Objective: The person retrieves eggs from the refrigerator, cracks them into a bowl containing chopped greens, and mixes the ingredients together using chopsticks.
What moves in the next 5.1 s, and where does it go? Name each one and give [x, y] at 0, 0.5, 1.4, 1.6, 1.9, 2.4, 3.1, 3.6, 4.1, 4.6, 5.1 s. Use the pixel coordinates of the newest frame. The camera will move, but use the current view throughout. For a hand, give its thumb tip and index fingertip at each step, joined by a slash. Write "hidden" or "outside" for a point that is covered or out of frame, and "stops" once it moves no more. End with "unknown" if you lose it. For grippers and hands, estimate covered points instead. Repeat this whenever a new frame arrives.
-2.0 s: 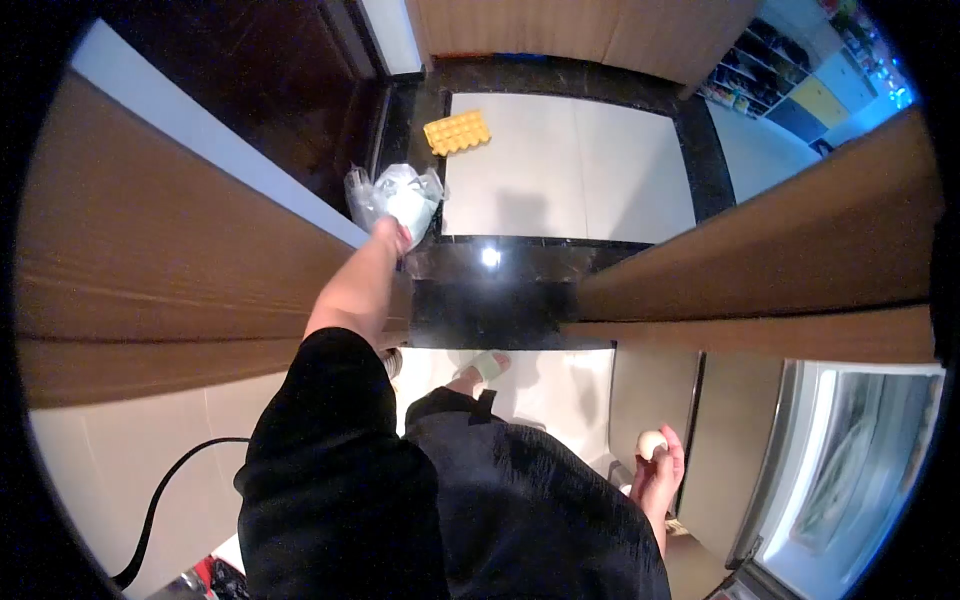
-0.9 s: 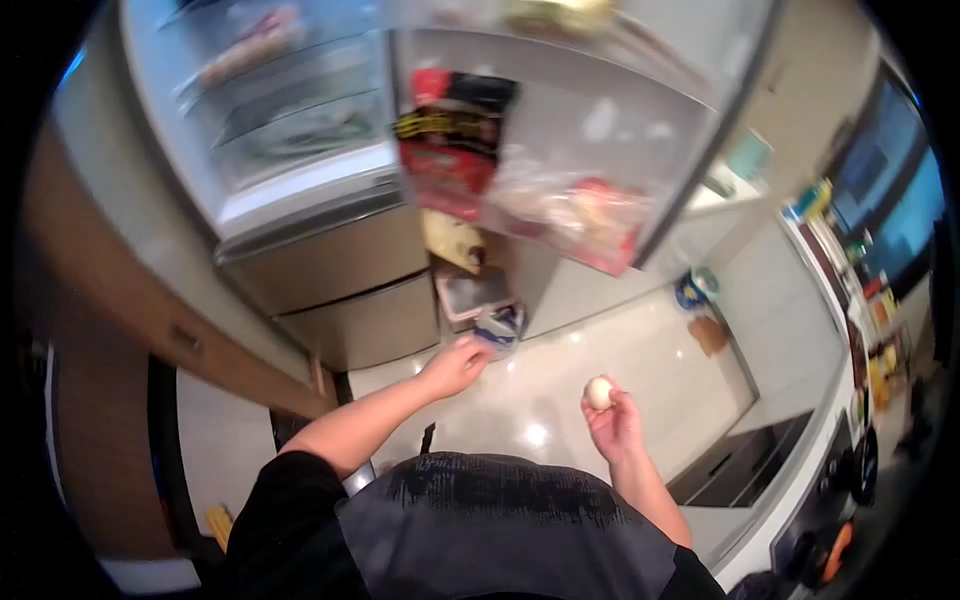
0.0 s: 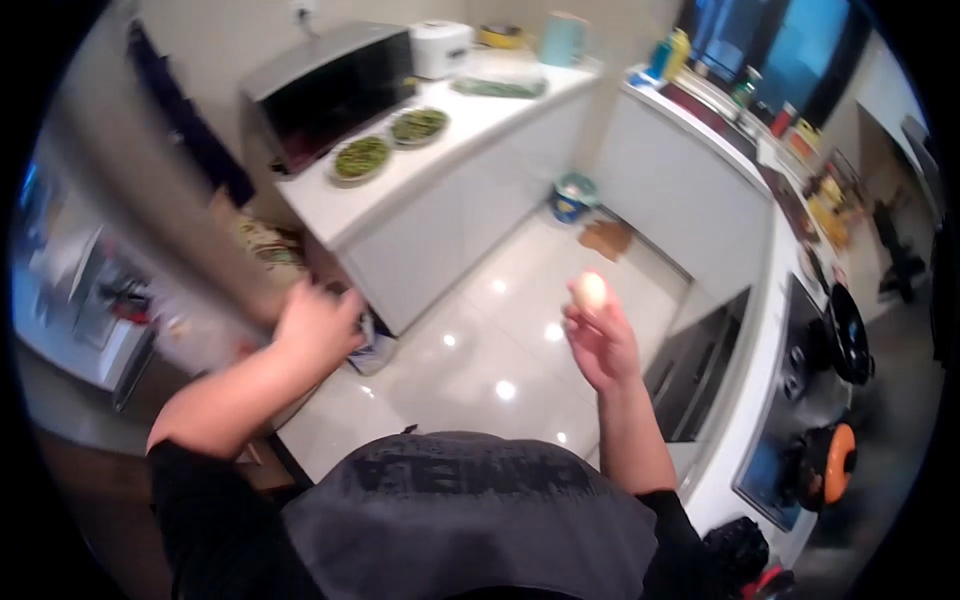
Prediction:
egg: [590, 291] [670, 222] [778, 260] [776, 261] [806, 233] [817, 248] [822, 249] [824, 255] [816, 218] [663, 159] hidden
left hand: [363, 337]/[346, 296] [470, 292]/[449, 259] [739, 204]/[744, 204] [764, 211]/[770, 216] [802, 225]/[812, 230] [813, 244]/[819, 248] [817, 243]/[825, 248] [816, 246]/[822, 249] [809, 216]/[819, 218] [667, 165]/[660, 156] [612, 171]/[609, 172]
right hand: [591, 311]/[591, 271] [684, 223]/[667, 213] [772, 259]/[786, 260] [769, 259]/[782, 261] [804, 232]/[809, 243] [813, 246]/[819, 254] [820, 255]/[828, 253] [825, 257]/[833, 255] [814, 216]/[822, 225] [735, 185]/[739, 185] [750, 154]/[747, 155]

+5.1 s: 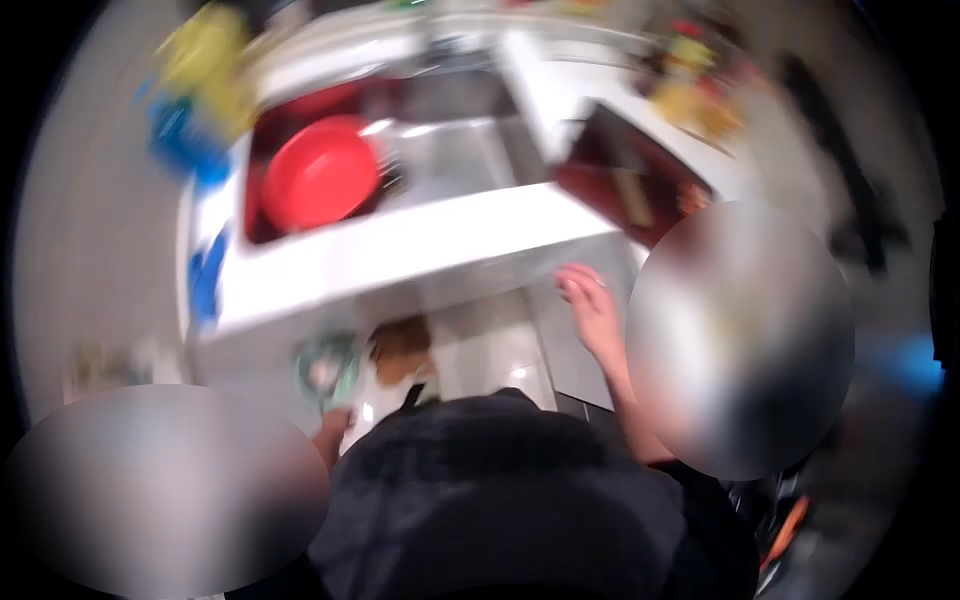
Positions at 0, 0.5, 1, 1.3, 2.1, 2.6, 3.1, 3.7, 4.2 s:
plain wooden chopstick: [707, 143] [707, 143] [711, 159] [730, 195] [778, 349] [765, 338] [790, 377] [767, 383] [761, 373]
wooden chopstick with green end: [720, 149] [720, 149] [720, 149] [720, 149] [717, 166] [801, 314] [824, 366] [796, 368] [791, 350]
left hand: [353, 418]/[351, 417] [515, 315]/[512, 316] [533, 213]/[531, 212] [633, 159]/[641, 158] [717, 170]/[715, 169] [756, 321]/[765, 330] [766, 322]/[780, 317] [719, 302]/[721, 294] [712, 323]/[738, 282]
right hand: [572, 282]/[559, 278] [699, 139]/[699, 135] [694, 139]/[690, 138] [766, 150]/[764, 146] [804, 356]/[800, 349] [796, 314]/[800, 309] [816, 360]/[813, 367] [793, 362]/[787, 363] [790, 351]/[785, 348]

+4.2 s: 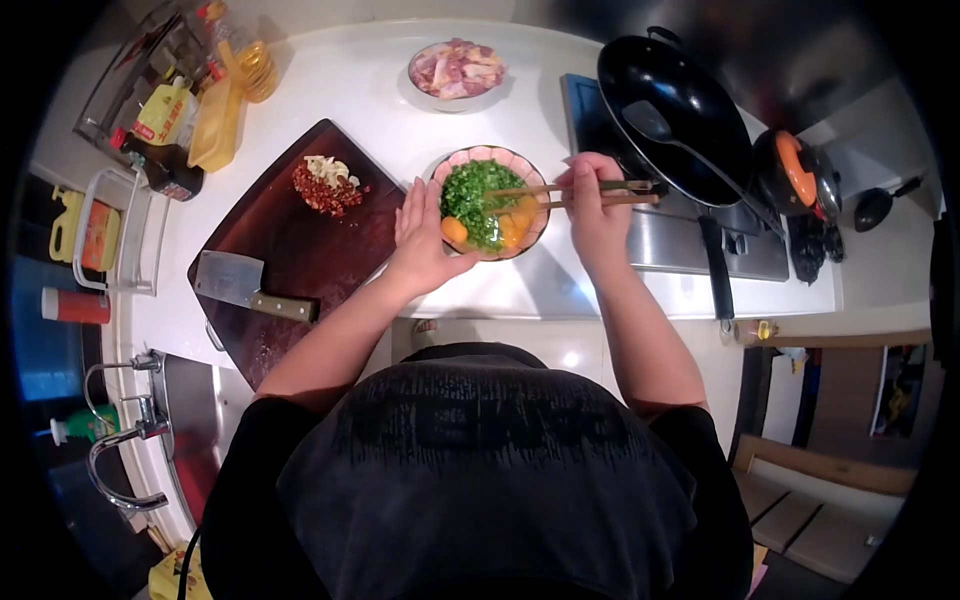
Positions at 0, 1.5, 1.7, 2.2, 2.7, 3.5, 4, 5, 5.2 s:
plain wooden chopstick: [585, 202] [524, 190] [549, 190] [552, 157] [610, 189] [570, 178] [570, 169] [516, 207] [529, 202]
wooden chopstick with green end: [573, 187] [518, 172] [544, 173] [547, 142] [605, 172] [562, 163] [564, 158] [504, 194] [519, 188]
right hand: [577, 166]/[567, 167] [525, 155]/[516, 150] [537, 154]/[529, 148] [545, 126]/[536, 122] [606, 150]/[596, 147] [569, 140]/[560, 136] [572, 131]/[560, 130] [503, 174]/[494, 171] [513, 171]/[504, 166]

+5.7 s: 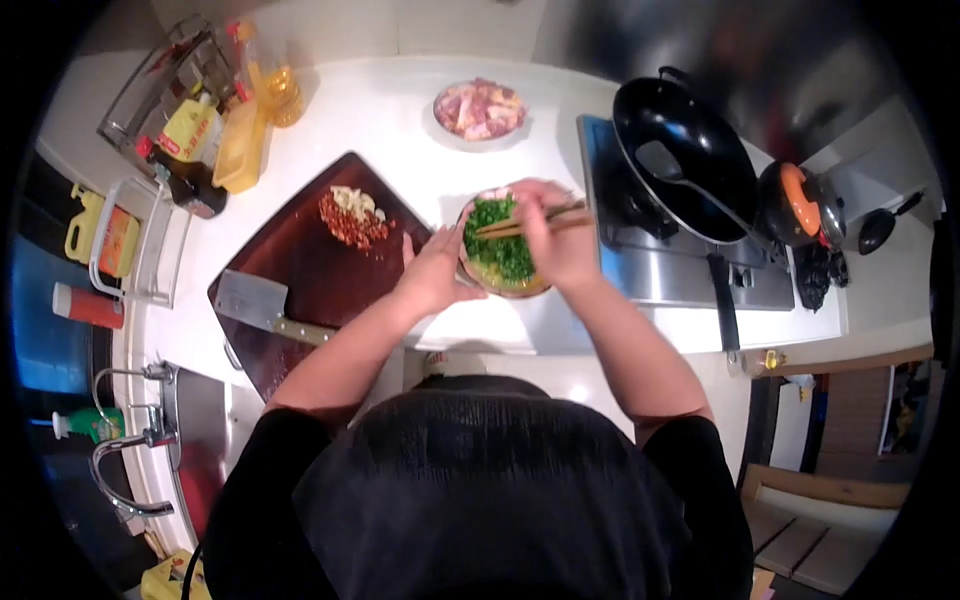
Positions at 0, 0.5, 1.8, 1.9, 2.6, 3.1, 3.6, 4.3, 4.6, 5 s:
plain wooden chopstick: [535, 228] [527, 212] [600, 274] [604, 266] [616, 232] [566, 242] [543, 221] [561, 200] [579, 223] [596, 257]
wooden chopstick with green end: [531, 217] [525, 198] [601, 264] [604, 256] [615, 220] [563, 231] [541, 211] [560, 189] [578, 212] [598, 245]
left hand: [481, 299]/[459, 219] [480, 300]/[456, 232] [480, 291]/[457, 218] [481, 291]/[457, 218] [481, 292]/[458, 217] [481, 294]/[456, 219] [483, 292]/[457, 219] [481, 293]/[456, 223] [478, 288]/[459, 228] [463, 265]/[459, 233]
right hand: [525, 202]/[517, 197] [525, 184]/[521, 179] [610, 252]/[595, 256] [612, 244]/[596, 249] [611, 210]/[605, 219] [568, 219]/[559, 225] [538, 199]/[535, 208] [554, 182]/[552, 195] [573, 198]/[569, 212] [603, 229]/[592, 239]

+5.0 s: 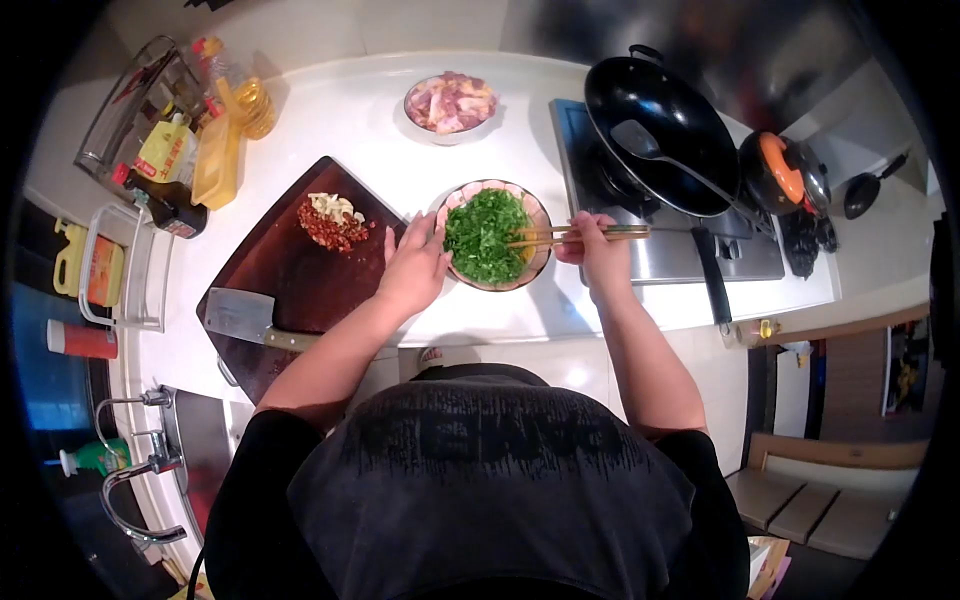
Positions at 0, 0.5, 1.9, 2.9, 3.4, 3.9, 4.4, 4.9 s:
plain wooden chopstick: [578, 240] [559, 222] [498, 158] [552, 176] [576, 167] [567, 178] [584, 235] [547, 237]
wooden chopstick with green end: [579, 228] [556, 211] [493, 158] [547, 168] [571, 158] [562, 167] [585, 224] [542, 225]
left hand: [445, 259]/[438, 227] [449, 269]/[433, 232] [441, 266]/[429, 225] [441, 279]/[442, 235] [445, 263]/[451, 232] [445, 207]/[445, 197] [440, 213]/[438, 206] [431, 230]/[437, 225]
right hand: [582, 212]/[572, 223] [546, 197]/[547, 208] [478, 98]/[490, 116] [533, 159]/[538, 167] [560, 146]/[563, 159] [558, 148]/[561, 162] [586, 201]/[579, 220] [533, 210]/[535, 223]

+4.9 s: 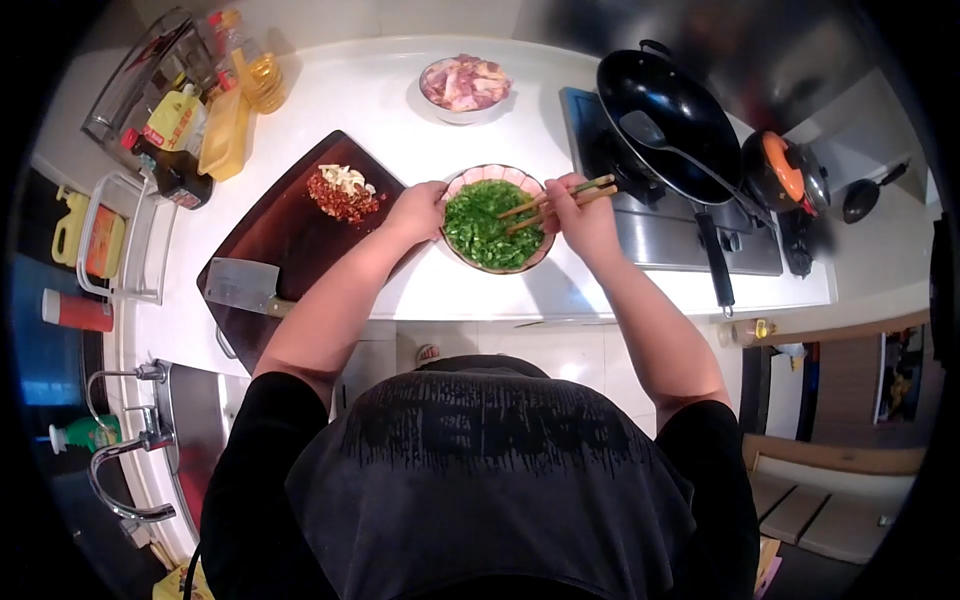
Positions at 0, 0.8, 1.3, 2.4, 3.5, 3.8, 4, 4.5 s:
plain wooden chopstick: [561, 210] [545, 216] [541, 249] [583, 189] [514, 189] [518, 175] [524, 189] [547, 231]
wooden chopstick with green end: [557, 198] [542, 204] [534, 234] [579, 175] [509, 176] [516, 160] [520, 178] [539, 218]
left hand: [443, 202]/[449, 199] [436, 229]/[446, 219] [436, 241]/[452, 233] [441, 236]/[438, 204] stops
right hand: [548, 183]/[549, 196] [527, 196]/[529, 209] [530, 219]/[530, 232] [577, 155]/[575, 173] [509, 160]/[510, 174] [510, 148]/[510, 162] [509, 163]/[512, 172] [523, 209]/[528, 218]

